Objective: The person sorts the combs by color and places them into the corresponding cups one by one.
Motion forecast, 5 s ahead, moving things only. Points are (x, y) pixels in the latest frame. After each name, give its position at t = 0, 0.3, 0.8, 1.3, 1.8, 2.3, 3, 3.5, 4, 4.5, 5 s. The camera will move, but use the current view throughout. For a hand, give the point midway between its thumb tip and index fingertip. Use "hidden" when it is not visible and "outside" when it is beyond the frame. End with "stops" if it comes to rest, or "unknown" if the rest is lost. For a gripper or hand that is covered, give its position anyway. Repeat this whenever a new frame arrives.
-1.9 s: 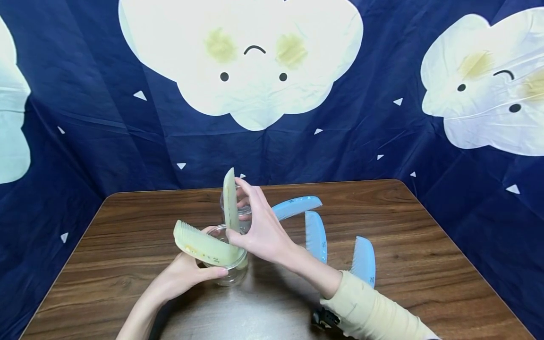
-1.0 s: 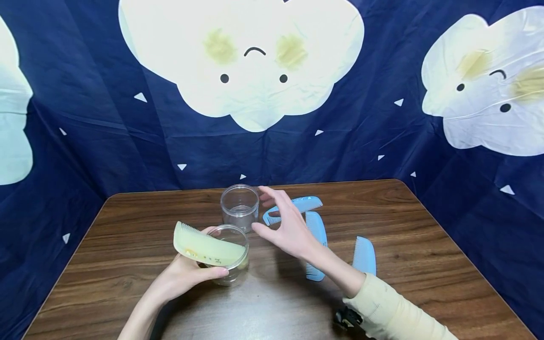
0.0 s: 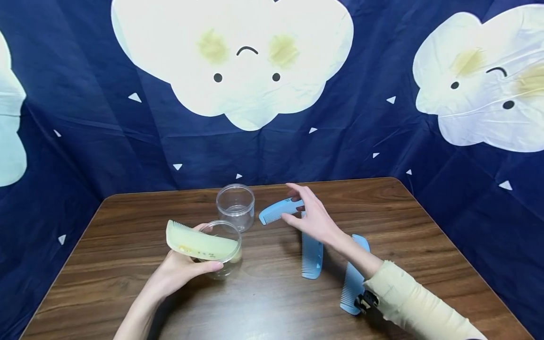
pale green comb: (202, 243) (197, 241) (188, 235) (181, 231) stops
clear plastic cup: (220, 249) (214, 247) (206, 241) (200, 238) (196, 234) (195, 232) (200, 237) stops
blue comb: (286, 208) (286, 208) (286, 208) (286, 208) (280, 208) (279, 209) (282, 211) (288, 213) (295, 216) stops
left hand: (208, 244) (201, 241) (193, 236) (186, 232) (181, 228) (178, 226) (154, 219) (144, 207) (150, 190) (187, 171) (219, 176)
right hand: (277, 200) (281, 198) (280, 201) (277, 208) (276, 213) (273, 212) (275, 213) (279, 214) (284, 216) stops

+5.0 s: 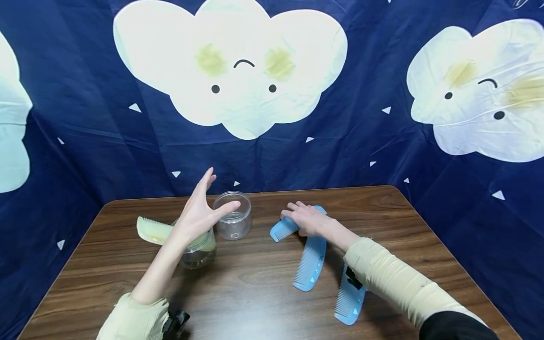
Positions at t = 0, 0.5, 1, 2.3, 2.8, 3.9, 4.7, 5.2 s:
clear plastic cup: (233, 216) (233, 216) (233, 216) (240, 219) (243, 223) (252, 239) (253, 246) (254, 251)
blue comb: (290, 225) (292, 226) (294, 227) (297, 227) (297, 217) (290, 193) (279, 191) (267, 192)
left hand: (216, 184) (220, 189) (222, 194) (230, 207) (235, 212) (244, 230) (245, 237) (244, 243)
right hand: (284, 226) (286, 226) (288, 227) (292, 230) (290, 218) (283, 193) (271, 187) (259, 186)

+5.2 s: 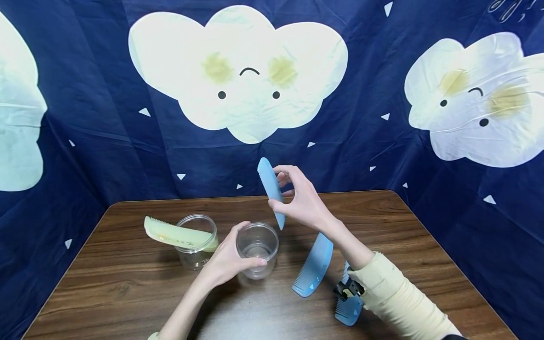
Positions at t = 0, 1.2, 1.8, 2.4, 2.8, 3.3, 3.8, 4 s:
blue comb: (272, 192) (253, 220) (250, 227) (250, 234) (249, 238) (249, 243) stops
left hand: (249, 241) (249, 248) (249, 249) (250, 250) (252, 252) (253, 258) stops
right hand: (264, 186) (242, 214) (239, 223) (240, 232) (240, 236) (250, 230) (265, 228) (271, 229)

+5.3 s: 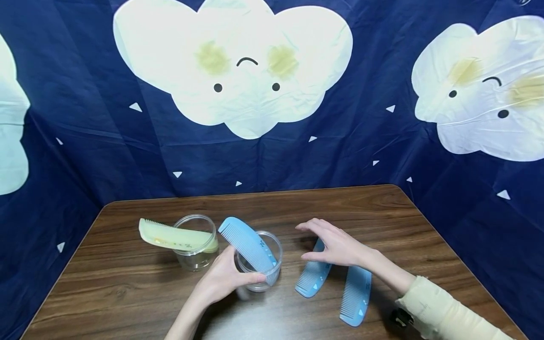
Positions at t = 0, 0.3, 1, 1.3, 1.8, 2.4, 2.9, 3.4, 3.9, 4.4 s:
blue comb: (317, 266) (317, 266) (317, 266) (317, 266) (318, 263) (316, 263) (315, 265) (314, 264) (313, 250) (307, 233)
right hand: (292, 243) (296, 249) (305, 269) (308, 271) (311, 269) (313, 267) (312, 263) (314, 259) (310, 251) (305, 238)

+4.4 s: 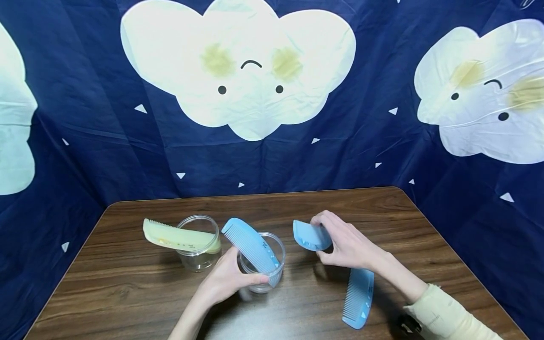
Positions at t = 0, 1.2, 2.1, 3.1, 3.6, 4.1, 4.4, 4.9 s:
blue comb: (312, 235) (298, 202) (277, 201) (262, 219) (260, 227) (253, 244) stops
right hand: (308, 240) (290, 212) (268, 209) (254, 226) (253, 233) (257, 232) (263, 231) (276, 231)

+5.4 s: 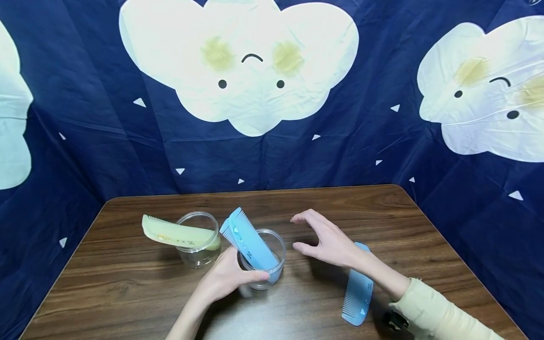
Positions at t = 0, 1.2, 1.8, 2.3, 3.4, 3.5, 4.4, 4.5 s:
blue comb: (360, 284) (360, 284) (360, 284) (360, 284) (357, 288) (356, 288) (344, 270) (341, 267)
right hand: (285, 235) (320, 258) (335, 271) (340, 278) (351, 281) (351, 283) (345, 270) (341, 266)

